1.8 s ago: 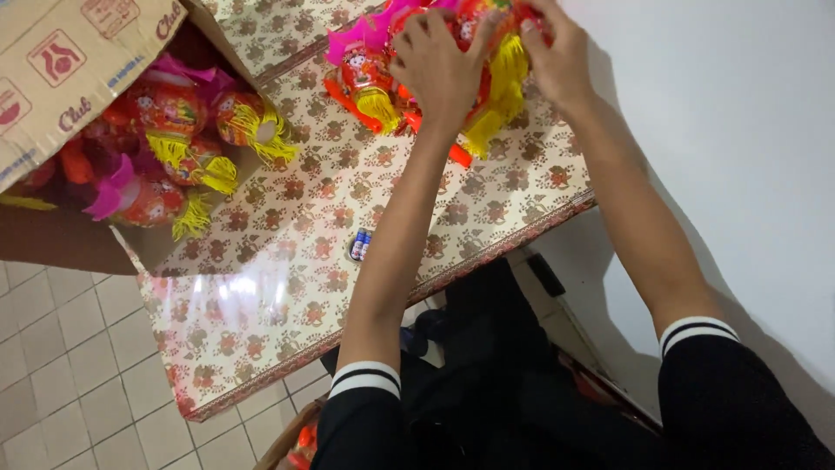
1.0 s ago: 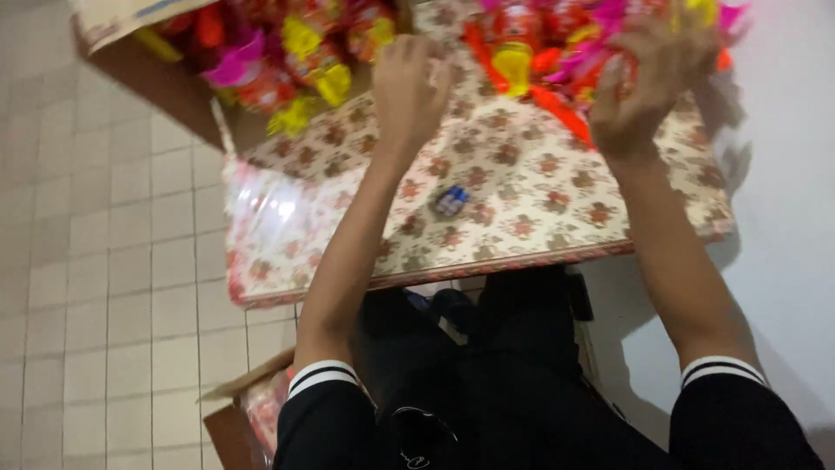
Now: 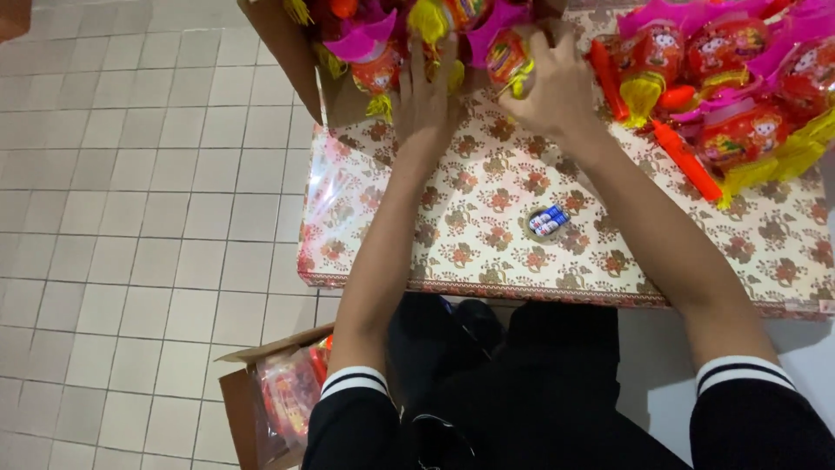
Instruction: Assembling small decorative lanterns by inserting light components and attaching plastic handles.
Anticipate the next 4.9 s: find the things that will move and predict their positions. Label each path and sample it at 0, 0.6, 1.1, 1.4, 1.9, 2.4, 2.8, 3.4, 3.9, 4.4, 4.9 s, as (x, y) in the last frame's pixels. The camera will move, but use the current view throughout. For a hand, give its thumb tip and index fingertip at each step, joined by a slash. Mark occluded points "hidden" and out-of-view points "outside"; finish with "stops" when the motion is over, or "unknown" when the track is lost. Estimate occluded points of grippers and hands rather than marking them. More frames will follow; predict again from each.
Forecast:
red lantern with pink top and yellow tassel: (509, 59) (553, 69) (566, 64) (544, 68) (566, 68) stops
orange plastic tube handle: hidden hidden (465, 126) (468, 147) (482, 138) (485, 151) (479, 147) (485, 150) (479, 151) stops
small orange handle cap: hidden hidden (484, 123) (485, 146) (498, 134) (502, 147) stops
left hand: (450, 97)/(448, 34) (476, 123)/(459, 45) (471, 129)/(459, 119) (466, 148)/(474, 132) (486, 144)/(485, 125) (476, 147)/(467, 162) (483, 152)/(482, 137) (493, 154)/(483, 144) (491, 160)/(483, 143) stops
right hand: (500, 95)/(529, 40) (593, 53)/(570, 28) (599, 41)/(594, 40) (583, 52)/(597, 38) (505, 138)/(498, 123) (498, 146)/(500, 137) (490, 158)/(502, 130) (494, 161)/(504, 136) (495, 160)/(508, 141) (503, 151)/(512, 140) (499, 151)/(506, 139)

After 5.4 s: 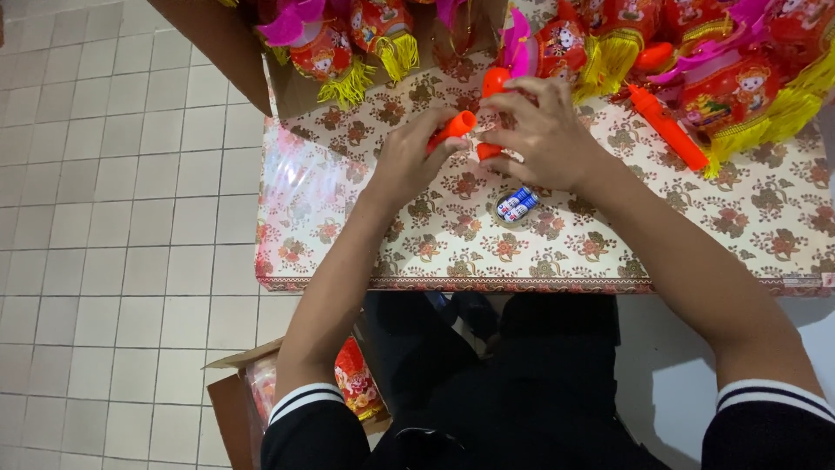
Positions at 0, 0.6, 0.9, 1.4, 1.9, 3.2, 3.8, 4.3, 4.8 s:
orange plastic tube handle: (451, 129) (448, 117) (455, 126) (459, 147) (458, 148) (463, 145) (462, 153) (454, 133) (455, 141)
small orange handle cap: (488, 151) (477, 150) (477, 150) (477, 150) (477, 150) (477, 150) (474, 152) (472, 153) (491, 134)
blue and white battery: (513, 201) (513, 201) (511, 196) (503, 125) (493, 136) hidden hidden hidden hidden
blue and white battery: (519, 209) (519, 209) (519, 209) (519, 209) (519, 209) (506, 168) (487, 144) (475, 126) hidden
left hand: (466, 142)/(459, 119) (449, 124)/(448, 121) (468, 143)/(455, 124) (477, 162)/(473, 133) (479, 162)/(474, 132) (476, 156)/(475, 133) (479, 162)/(478, 139) (469, 141)/(466, 120) (468, 146)/(468, 129)
right hand: (482, 170)/(483, 138) (520, 221)/(525, 205) (510, 193)/(521, 191) (514, 131)/(517, 109) (502, 147)/(515, 136) (514, 165)/(512, 151) (496, 152)/(495, 145) (477, 170)/(489, 156) (490, 145)/(486, 119)

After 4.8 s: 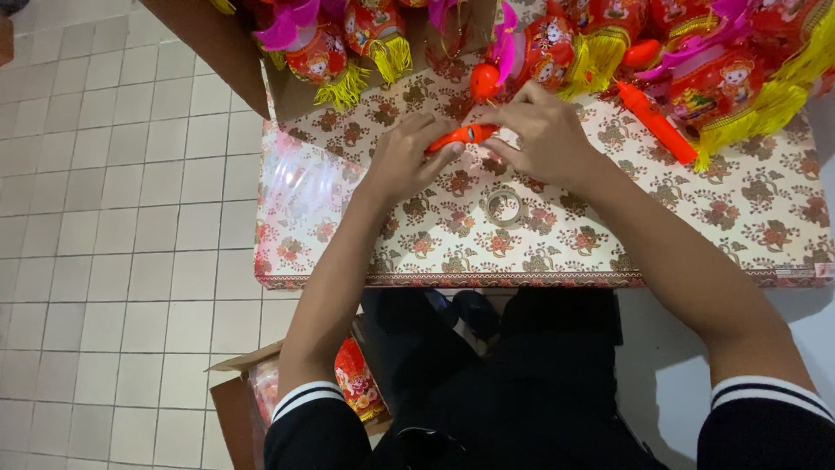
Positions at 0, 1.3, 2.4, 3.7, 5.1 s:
red lantern with pink top and yellow tassel: (545, 54) (545, 54) (545, 54) (545, 54) (500, 91)
orange plastic tube handle: (446, 140) (452, 142) (459, 133) (451, 139) (405, 84)
small orange handle cap: (481, 132) (484, 130) (482, 127) (482, 131) (409, 56)
left hand: (459, 144)/(460, 127) (465, 154)/(458, 129) (453, 135)/(450, 149) (458, 148)/(450, 134) (402, 104)/(425, 97)
right hand: (482, 143)/(476, 118) (486, 140)/(479, 116) (489, 136)/(482, 114) (483, 143)/(481, 120) (527, 87)/(533, 104)

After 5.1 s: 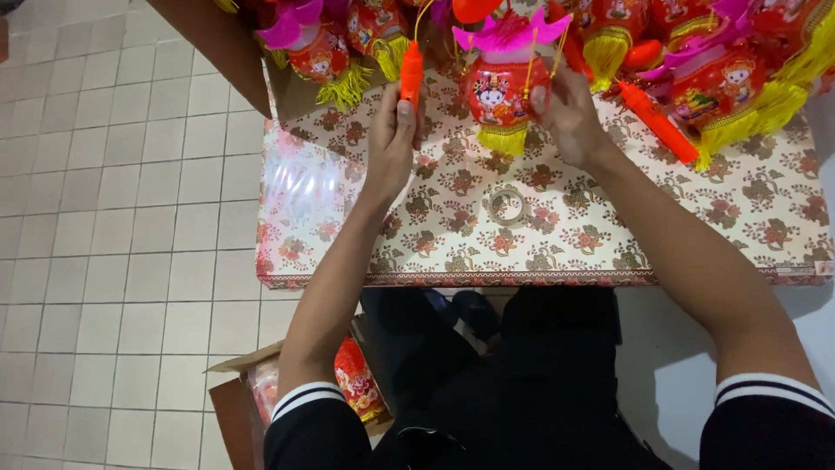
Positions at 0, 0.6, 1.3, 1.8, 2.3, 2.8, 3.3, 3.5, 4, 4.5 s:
red lantern with pink top and yellow tassel: (504, 89) (503, 87) (527, 68) (539, 59) stops
orange plastic tube handle: (410, 82) (410, 87) (443, 124) (452, 140) (467, 144) (459, 140) (457, 144) (468, 140) (461, 143) (457, 146)
small orange handle cap: (414, 54) (417, 61) (468, 109) (478, 132) (481, 140) stops
left hand: (406, 102)/(429, 95) (406, 98)/(426, 106) (450, 125)/(443, 118) (468, 151)/(463, 129) (460, 139)/(453, 149) (464, 146)/(460, 127) (470, 156)/(456, 129) (466, 141)/(465, 129) (471, 146)/(468, 132) (473, 149)/(471, 136)
right hand: (531, 86)/(537, 102) (521, 89)/(514, 62) (516, 105)/(531, 29) (477, 145)/(475, 110) (483, 136)/(481, 123) (480, 144)/(479, 122) (481, 148)/(481, 123) (479, 149)/(480, 123) (479, 143)/(495, 135) (476, 143)/(494, 135)

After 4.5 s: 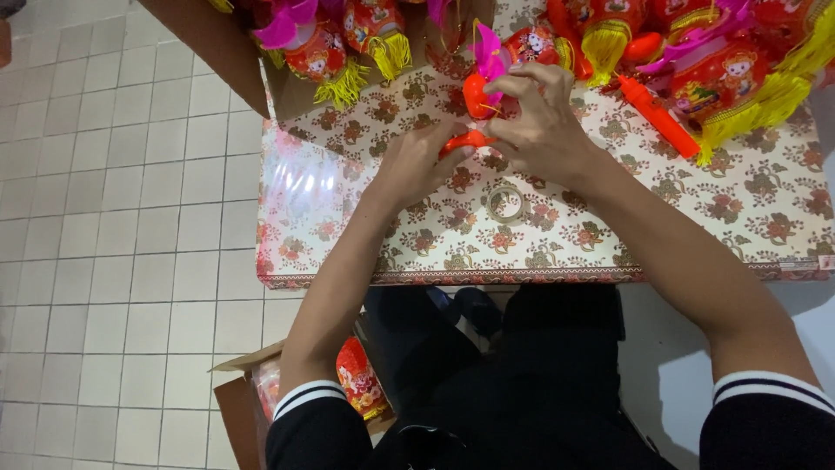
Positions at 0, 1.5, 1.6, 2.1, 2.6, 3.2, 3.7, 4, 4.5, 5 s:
orange plastic tube handle: (455, 144) (456, 139) (461, 138) (440, 121) (435, 106) (452, 141) (452, 141) (453, 127) (461, 137) (462, 145)
small orange handle cap: (479, 138) (465, 153) (465, 153) (465, 153) (465, 153) (465, 153) (479, 139) (487, 121) (489, 127) (482, 139)
blue and white battery: hidden hidden hidden hidden (519, 195) (510, 207) stops
left hand: (471, 147)/(469, 133) (467, 138)/(474, 125) (472, 145)/(476, 123) (464, 135)/(479, 128) (435, 115)/(432, 102) (469, 171)/(456, 134) (475, 151)/(470, 143) (454, 128)/(468, 125) (468, 141)/(479, 131) (467, 146)/(464, 166)
right hand: (475, 140)/(493, 132) (503, 193)/(513, 190) (491, 178)/(502, 173) (491, 155)/(487, 153) (527, 198)/(523, 190) (512, 203)/(513, 192) (483, 149)/(479, 128) (492, 129)/(491, 109) (486, 143)/(488, 118) (479, 142)/(485, 125)

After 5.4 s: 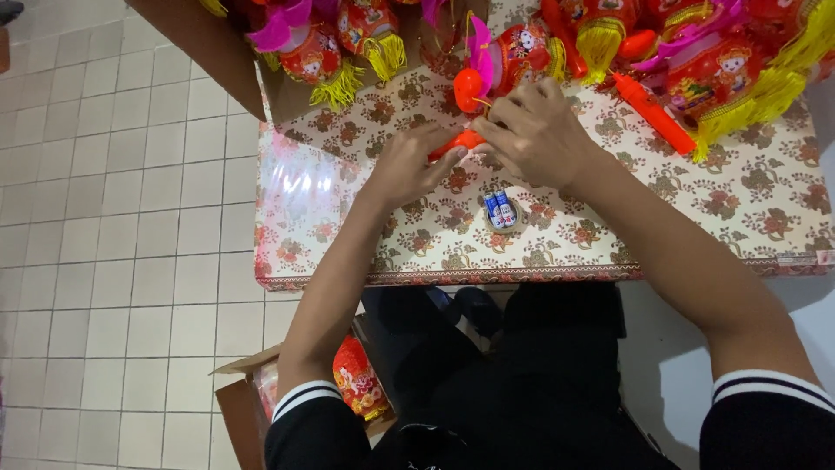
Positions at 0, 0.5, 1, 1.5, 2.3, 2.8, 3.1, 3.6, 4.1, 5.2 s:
red lantern with pink top and yellow tassel: (522, 55) (522, 55) (522, 55) (522, 55) (522, 55) (522, 55) (510, 64) (481, 76) (441, 85) (419, 70)
orange plastic tube handle: (451, 145) (449, 147) (446, 131) (461, 127) (458, 133) (440, 107) (416, 97) (408, 112) (392, 106) (380, 110)
small orange handle cap: (474, 137) (474, 138) (483, 121) (485, 118) (480, 128) (465, 96) (429, 81) (397, 86) (360, 76) (335, 84)
left hand: (466, 149)/(469, 132) (467, 149)/(472, 137) (456, 133)/(446, 115) (450, 130)/(453, 140) (451, 135)/(449, 129) (433, 118)/(432, 103) (416, 122)/(421, 91) (450, 118)/(426, 85) (439, 112)/(407, 86) (417, 116)/(391, 84)
right hand: (471, 145)/(475, 118) (478, 136)/(479, 123) (480, 130)/(487, 100) (481, 127)/(484, 100) (480, 131)/(486, 118) (518, 84)/(506, 54) (498, 104)/(513, 27) (490, 95)/(521, 53) (471, 136)/(483, 56) (490, 119)/(486, 110)

